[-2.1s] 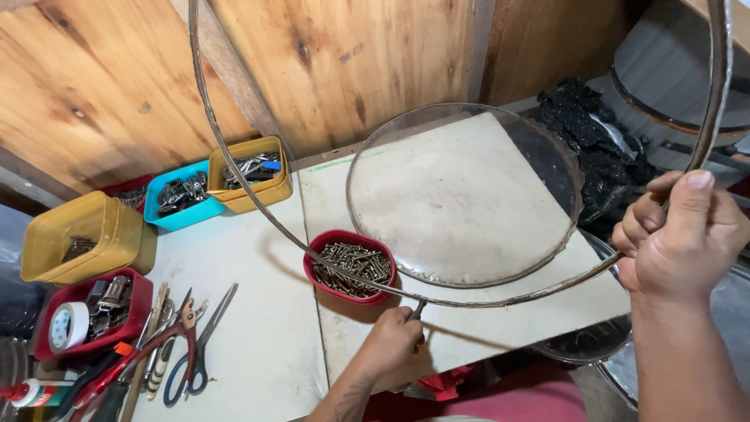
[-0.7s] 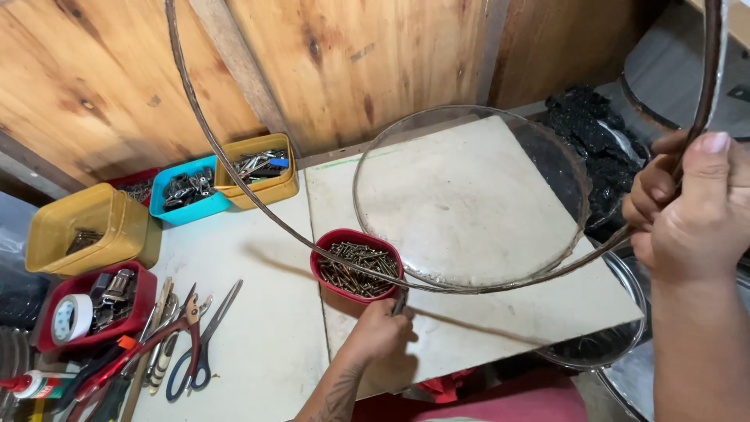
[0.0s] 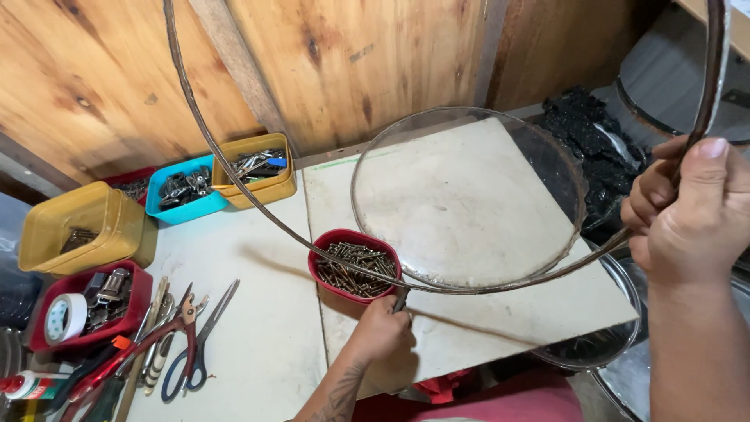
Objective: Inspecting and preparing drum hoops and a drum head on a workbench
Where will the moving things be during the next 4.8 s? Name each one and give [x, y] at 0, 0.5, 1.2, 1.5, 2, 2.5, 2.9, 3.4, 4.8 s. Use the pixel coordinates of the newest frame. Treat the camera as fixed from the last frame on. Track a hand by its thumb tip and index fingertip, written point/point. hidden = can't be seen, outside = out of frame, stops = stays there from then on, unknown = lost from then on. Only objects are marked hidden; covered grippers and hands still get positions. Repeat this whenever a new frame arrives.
thin metal hoop: [443, 100] [444, 99] [441, 99] [436, 98] [450, 101] [454, 104] [458, 105] [458, 105] [480, 115]
small dark cutting pliers: [400, 304] [404, 310] [409, 304] [409, 308] [409, 313] [412, 310] [413, 313] [418, 312] [402, 313]
left hand: [404, 316]/[403, 323] [415, 323]/[418, 328] [416, 315]/[419, 319] [415, 320]/[418, 325] [417, 356]/[421, 333] [417, 322]/[423, 328] [418, 328]/[427, 326] [421, 326]/[431, 330] [408, 328]/[408, 335]
right hand: [713, 142]/[661, 162] [711, 144]/[665, 161] [717, 149]/[666, 168] [717, 143]/[668, 165] [719, 150]/[670, 172] [720, 154]/[668, 176] [717, 157]/[669, 175] [718, 160]/[672, 179] [704, 155]/[665, 172]

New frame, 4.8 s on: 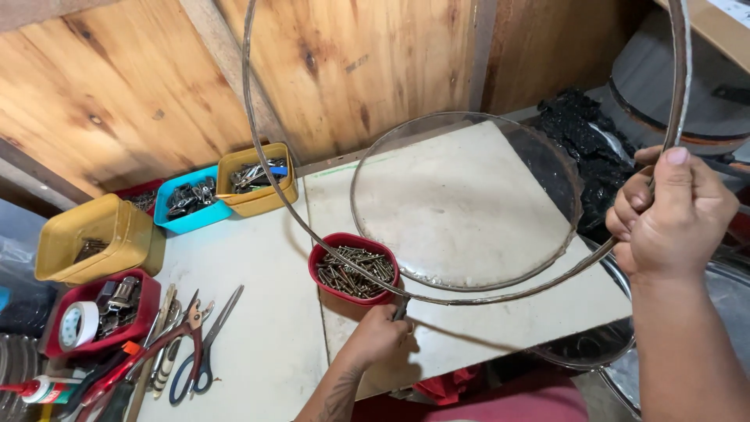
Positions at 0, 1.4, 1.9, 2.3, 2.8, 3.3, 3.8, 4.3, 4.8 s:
small dark cutting pliers: [400, 313] [406, 317] [406, 319] [407, 319] [408, 321] [412, 322] [416, 320] stops
left hand: [406, 327]/[406, 334] [410, 331]/[414, 334] [418, 359]/[419, 334] [412, 334]/[419, 335] [409, 338]/[409, 338] [416, 343]/[429, 340] [426, 335]/[419, 337] [422, 334]/[426, 338] [420, 341]/[427, 335]
right hand: [677, 147]/[643, 165] [673, 149]/[642, 163] [682, 151]/[649, 161] [677, 157]/[643, 168] [684, 159]/[648, 170] [684, 158]/[651, 170] [684, 163]/[647, 175] [682, 159]/[648, 171] [668, 149]/[636, 164]

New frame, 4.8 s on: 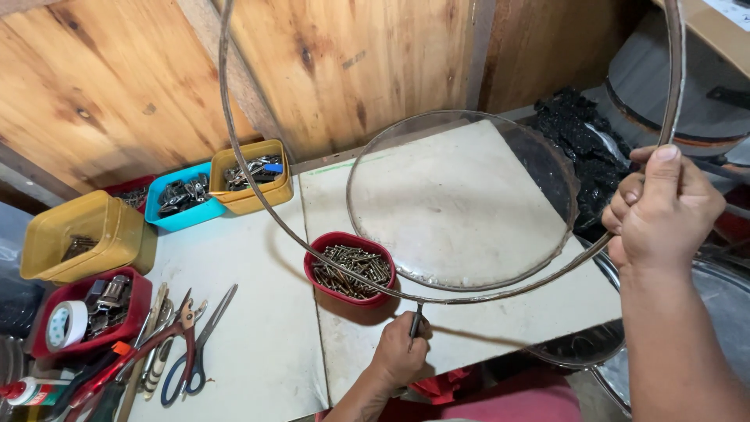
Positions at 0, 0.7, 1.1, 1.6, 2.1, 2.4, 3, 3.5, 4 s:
thin metal hoop: [450, 117] [456, 117] [466, 120] [461, 121] [466, 123] [465, 123] [473, 125] stops
left hand: [417, 340]/[424, 334] [428, 328]/[424, 338] [425, 334]/[426, 341] [426, 339]/[427, 343] [424, 349]/[434, 342] [423, 348]/[434, 345] [423, 340]/[426, 347] [423, 348]/[425, 351] [421, 354]/[436, 347]
right hand: [670, 148]/[638, 163] [687, 162]/[646, 174] [685, 163]/[649, 174] [681, 153]/[646, 164] [679, 162]/[646, 170] [681, 157]/[647, 170] stops

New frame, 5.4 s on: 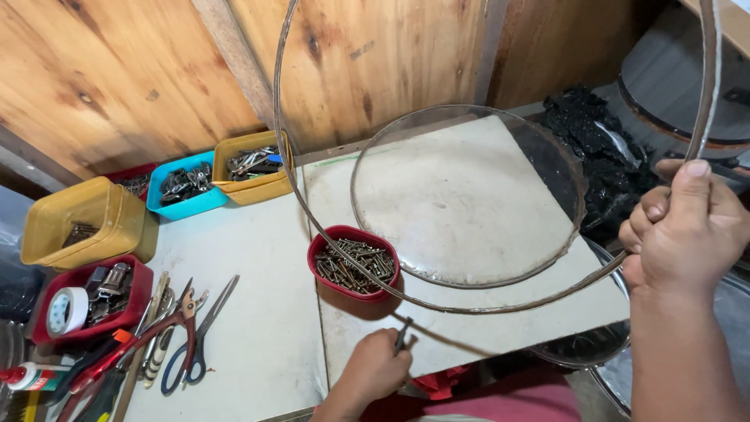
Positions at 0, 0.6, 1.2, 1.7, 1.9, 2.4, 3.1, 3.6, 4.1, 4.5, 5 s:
thin metal hoop: [495, 123] [502, 118] [513, 114] [551, 117] [568, 127] [533, 222] [512, 238] [509, 239] [508, 237] [510, 237] [524, 230]
small dark cutting pliers: [401, 340] [374, 338] [368, 332] [368, 332] [368, 332] [359, 329] [328, 311] stops
red oval tub of screws: [354, 264] [354, 264] [352, 267] [264, 268] stops
left hand: [404, 351]/[399, 356] [367, 351]/[366, 335] [338, 293]/[322, 273] [263, 302]/[231, 285] [302, 315]/[279, 315] [339, 332]/[335, 334] [388, 308]/[387, 302] [403, 285]/[394, 276] [398, 285]/[391, 274] [400, 281]/[397, 277] [397, 278]/[405, 261]
right hand: [700, 162]/[664, 174] [708, 173]/[667, 179] [723, 185]/[691, 185] [726, 201]/[698, 202] [716, 203]/[690, 199] [649, 278]/[641, 277] [602, 318]/[599, 318] [604, 323]/[607, 317] [620, 309]/[613, 304] [584, 332]/[563, 315] [512, 322]/[503, 298]

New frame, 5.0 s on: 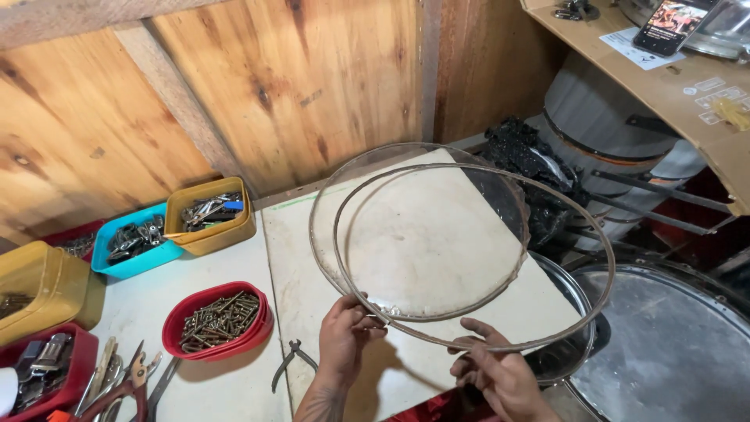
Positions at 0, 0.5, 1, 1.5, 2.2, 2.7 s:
thin metal hoop: [473, 256] [488, 229] [465, 241] [437, 230] [432, 248] [431, 248]
clear plastic drum head: [418, 231] [422, 236] [427, 265] [434, 277] stops
left hand: [359, 316]/[366, 298] [398, 342]/[392, 313] [424, 401]/[414, 379] [435, 409]/[426, 392] [417, 380]/[415, 369] [408, 341]/[404, 344]
right hand: [473, 347]/[464, 323] [474, 330]/[471, 319] [474, 331]/[471, 313] [467, 306]/[463, 297] [497, 370]/[498, 392] [510, 367]/[506, 367]

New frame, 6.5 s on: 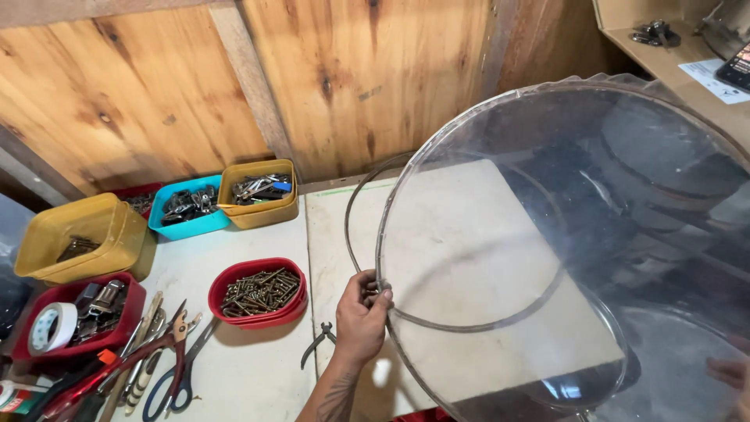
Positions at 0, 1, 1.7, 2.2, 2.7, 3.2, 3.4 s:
clear plastic drum head: [586, 270] [587, 265] [527, 255] [517, 248] [522, 245] [524, 241] [507, 253]
left hand: [387, 291]/[379, 274] [386, 299]/[376, 278] [344, 288]/[334, 272] [332, 294]/[321, 272] [330, 292]/[321, 268] [322, 295]/[323, 255] [324, 293]/[327, 251]
right hand: [714, 355]/[708, 329] [730, 343]/[705, 337] [711, 313]/[714, 286] [700, 301]/[700, 276] [708, 299]/[707, 271] [709, 287]/[676, 276] [690, 286]/[662, 275]

